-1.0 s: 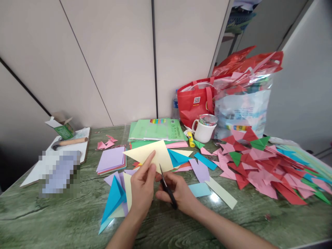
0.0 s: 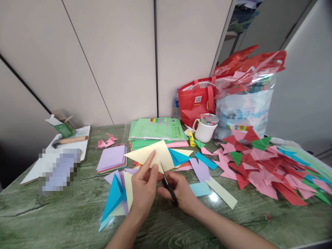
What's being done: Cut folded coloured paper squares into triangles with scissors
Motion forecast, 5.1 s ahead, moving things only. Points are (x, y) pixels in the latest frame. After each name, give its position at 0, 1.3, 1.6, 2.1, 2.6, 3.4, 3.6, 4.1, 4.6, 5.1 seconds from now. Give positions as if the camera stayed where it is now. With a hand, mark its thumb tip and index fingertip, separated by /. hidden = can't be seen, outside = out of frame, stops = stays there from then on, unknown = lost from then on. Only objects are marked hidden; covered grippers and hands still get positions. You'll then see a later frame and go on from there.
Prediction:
right hand: (154, 193)/(159, 184) (155, 195)/(158, 182) (155, 195)/(160, 182) (155, 196)/(158, 182) (155, 191)/(160, 183) (156, 186)/(162, 185) (157, 188)/(162, 182) (158, 194)/(156, 178) (159, 188)/(162, 185) (158, 186)/(163, 184)

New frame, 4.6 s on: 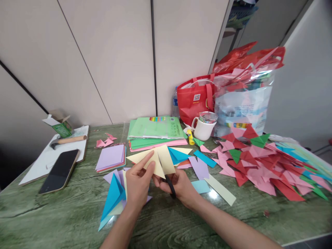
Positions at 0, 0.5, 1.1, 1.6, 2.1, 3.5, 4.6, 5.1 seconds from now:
black-handled scissors: (169, 183) (170, 183) (171, 183) (173, 182) (172, 180) (182, 153) (196, 170) (174, 172)
pale yellow folded paper: (152, 160) (153, 161) (154, 161) (157, 165) (157, 165) (109, 171) stops
blue folded paper: (178, 156) (178, 156) (178, 156) (178, 156) (178, 156) (164, 159) (147, 151) (148, 151)
left hand: (156, 162)/(153, 151) (158, 164)/(154, 151) (159, 164)/(155, 151) (162, 166)/(161, 154) (163, 166)/(160, 153) (152, 160)/(151, 159) (146, 157)/(137, 166) (148, 157)/(132, 144)
right hand: (157, 187)/(160, 184) (156, 185)/(162, 183) (157, 184)/(161, 179) (157, 183)/(161, 176) (158, 182)/(164, 180) (180, 157)/(179, 151) (184, 176)/(186, 168) (160, 170)/(165, 165)

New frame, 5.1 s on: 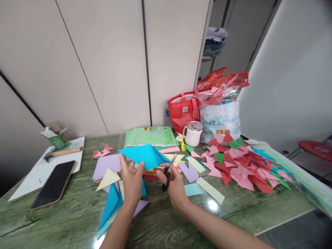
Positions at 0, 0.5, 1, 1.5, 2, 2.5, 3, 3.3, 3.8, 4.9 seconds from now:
black-handled scissors: (168, 174) (154, 190) (156, 186) (157, 183) (158, 184) (159, 185) (159, 186) (159, 186) (159, 185) (162, 185)
blue folded paper: (146, 156) (137, 151) (143, 155) (148, 154) (148, 154) (148, 154) (149, 154) (150, 154) (151, 155) (156, 156)
left hand: (145, 162)/(131, 151) (138, 161)/(132, 151) (146, 163)/(141, 153) (150, 165)/(143, 153) (151, 165)/(144, 153) (153, 166)/(145, 154) (153, 166)/(146, 155) (154, 167)/(147, 155) (154, 168)/(146, 155) (157, 170)/(150, 156)
right hand: (156, 173)/(161, 169) (144, 205)/(147, 191) (147, 192)/(148, 185) (148, 195)/(150, 185) (149, 195)/(150, 186) (150, 195)/(151, 186) (149, 196)/(153, 188) (149, 195)/(153, 189) (149, 194)/(153, 189) (151, 193)/(155, 189)

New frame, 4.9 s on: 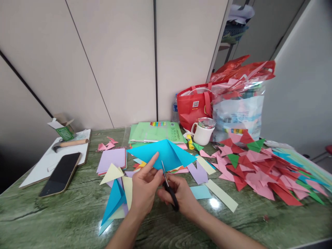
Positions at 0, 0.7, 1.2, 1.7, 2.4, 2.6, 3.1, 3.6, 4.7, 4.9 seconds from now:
blue folded paper: (162, 154) (161, 155) (163, 159) (164, 159) (158, 155) (151, 157) (155, 157) (165, 160) (169, 161) (169, 161)
left hand: (163, 169)/(156, 152) (155, 163)/(148, 148) (157, 165)/(154, 151) (158, 165)/(153, 151) (152, 161)/(148, 149) (149, 160)/(144, 149) (154, 162)/(150, 150) (161, 167)/(158, 154) (163, 171)/(160, 155) (163, 171)/(160, 156)
right hand: (156, 193)/(160, 188) (156, 191)/(160, 189) (155, 199)/(160, 182) (156, 193)/(161, 183) (157, 194)/(161, 188) (160, 194)/(160, 188) (160, 198)/(156, 178) (160, 193)/(163, 185) (158, 193)/(166, 187) (159, 191)/(166, 188)

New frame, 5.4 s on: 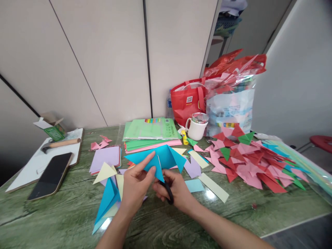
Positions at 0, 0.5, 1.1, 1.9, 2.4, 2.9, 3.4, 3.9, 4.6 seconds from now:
black-handled scissors: (164, 182) (164, 182) (167, 184) (167, 183) (167, 180) (167, 180) (166, 179) (182, 164) (165, 173)
blue folded paper: (160, 158) (156, 158) (161, 161) (161, 161) (157, 163) (157, 163) (157, 163) (155, 191) (155, 191)
blue paper triangle: hidden hidden hidden hidden hidden hidden hidden (125, 160) (108, 174)
left hand: (156, 168)/(152, 152) (153, 166)/(148, 150) (155, 167)/(153, 155) (155, 168)/(153, 155) (156, 169)/(154, 155) (156, 168)/(154, 154) (156, 169)/(155, 155) (126, 155)/(125, 150) (123, 157)/(115, 152)
right hand: (149, 188)/(158, 186) (150, 187)/(157, 185) (150, 188)/(157, 179) (150, 189)/(160, 183) (150, 187)/(160, 183) (151, 185)/(159, 183) (152, 183)/(160, 182) (173, 160)/(176, 158) (165, 180)/(160, 176)

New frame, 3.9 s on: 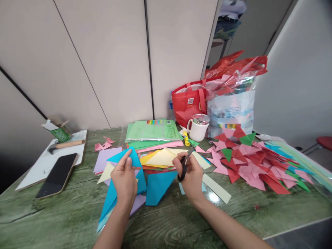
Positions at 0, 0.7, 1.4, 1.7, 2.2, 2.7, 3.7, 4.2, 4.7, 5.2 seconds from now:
black-handled scissors: (184, 163) (167, 173) (176, 166) (179, 164) (182, 163) (176, 164) (170, 170) (160, 186) (161, 183) (160, 182)
blue folded paper: (158, 186) (158, 186) (168, 200) (169, 188) (153, 167) (158, 161) (137, 148) (142, 150) (145, 151) (146, 150)
blue paper triangle: (130, 158) (114, 172) stops
left hand: (130, 154)/(129, 150) (127, 157)/(119, 152) (170, 218)/(167, 194) (161, 195)/(166, 191) (152, 161)/(148, 151) (157, 164)/(156, 152) (145, 157)/(137, 146) (149, 159)/(142, 147) (151, 161)/(144, 149) (152, 162)/(146, 149)
right hand: (175, 159)/(178, 158) (167, 180)/(162, 175) (167, 165)/(171, 158) (170, 159)/(174, 156) (173, 155)/(174, 152) (165, 165)/(168, 160) (159, 172)/(160, 167) (151, 198)/(151, 187) (152, 193)/(152, 184) (152, 194)/(153, 184)

